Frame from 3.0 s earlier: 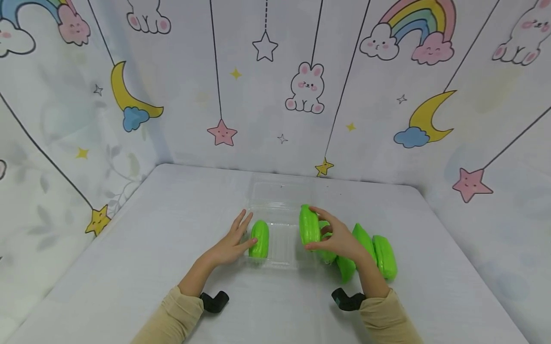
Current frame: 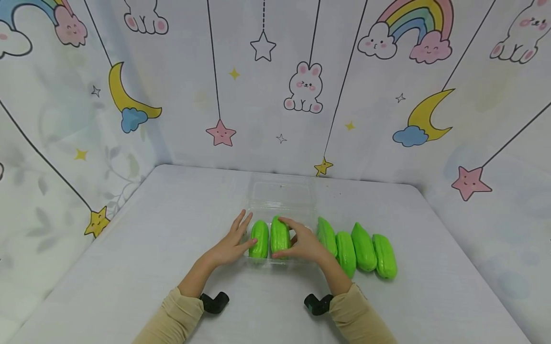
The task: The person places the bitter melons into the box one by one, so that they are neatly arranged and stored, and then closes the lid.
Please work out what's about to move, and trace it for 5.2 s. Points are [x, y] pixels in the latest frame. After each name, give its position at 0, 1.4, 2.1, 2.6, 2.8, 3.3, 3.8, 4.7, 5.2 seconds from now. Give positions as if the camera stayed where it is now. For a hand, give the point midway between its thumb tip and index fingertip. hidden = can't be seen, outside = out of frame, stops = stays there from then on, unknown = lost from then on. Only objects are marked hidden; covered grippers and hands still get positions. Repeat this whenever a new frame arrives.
right hand: [276, 237] [273, 239] [272, 239] [274, 237] [276, 235] [281, 233] [285, 231] [301, 228] [308, 228]

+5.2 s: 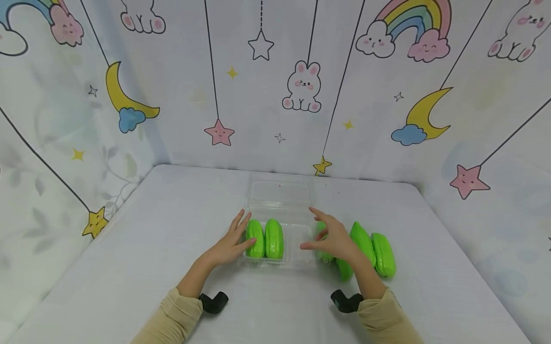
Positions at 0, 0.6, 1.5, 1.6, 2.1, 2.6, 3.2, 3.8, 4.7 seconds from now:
right hand: [306, 228] [319, 226] [338, 226] [342, 226] [351, 227] [357, 229] [369, 230] [378, 233] [385, 238]

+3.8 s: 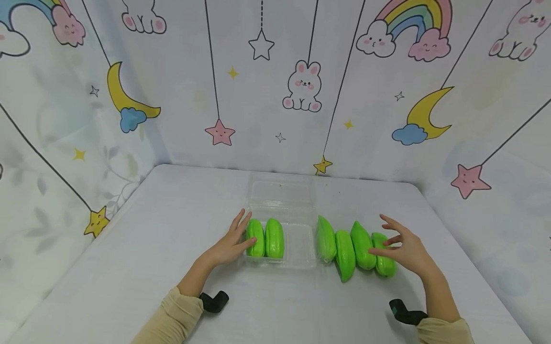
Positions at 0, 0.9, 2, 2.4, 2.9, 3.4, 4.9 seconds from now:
right hand: [378, 233] [385, 238] [385, 246] [384, 249] [382, 250] [382, 251] [386, 240]

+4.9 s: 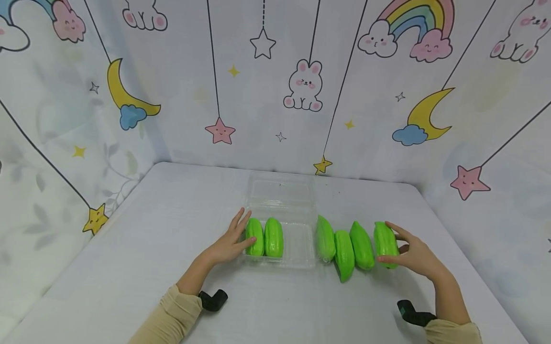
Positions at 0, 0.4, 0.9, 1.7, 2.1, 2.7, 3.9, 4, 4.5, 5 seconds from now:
green bitter melon: [386, 245] [380, 242] [369, 239] [355, 232] [348, 229] [343, 228] [326, 226] [325, 226] [318, 228] [312, 229]
right hand: [385, 241] [379, 238] [369, 235] [354, 229] [348, 227] [341, 225] [325, 224] [324, 224] [316, 225] [310, 226]

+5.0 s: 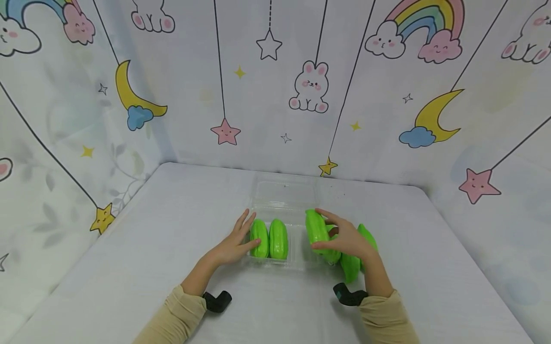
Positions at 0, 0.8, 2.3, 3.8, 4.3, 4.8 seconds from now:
green bitter melon: [317, 231] [305, 236] [297, 239] stops
right hand: [315, 228] [303, 232] [292, 238] [289, 238] [293, 234] [300, 231]

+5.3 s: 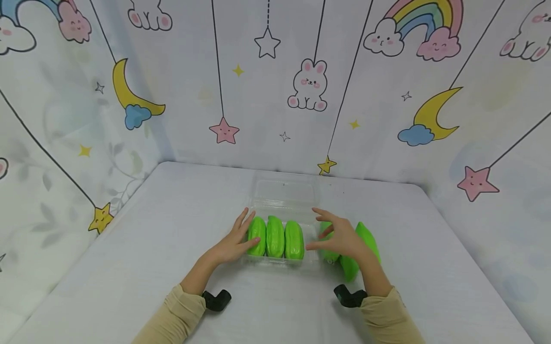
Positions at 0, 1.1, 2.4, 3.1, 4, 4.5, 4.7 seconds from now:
right hand: [311, 229] [337, 229] [361, 234] [364, 238] [365, 246] stops

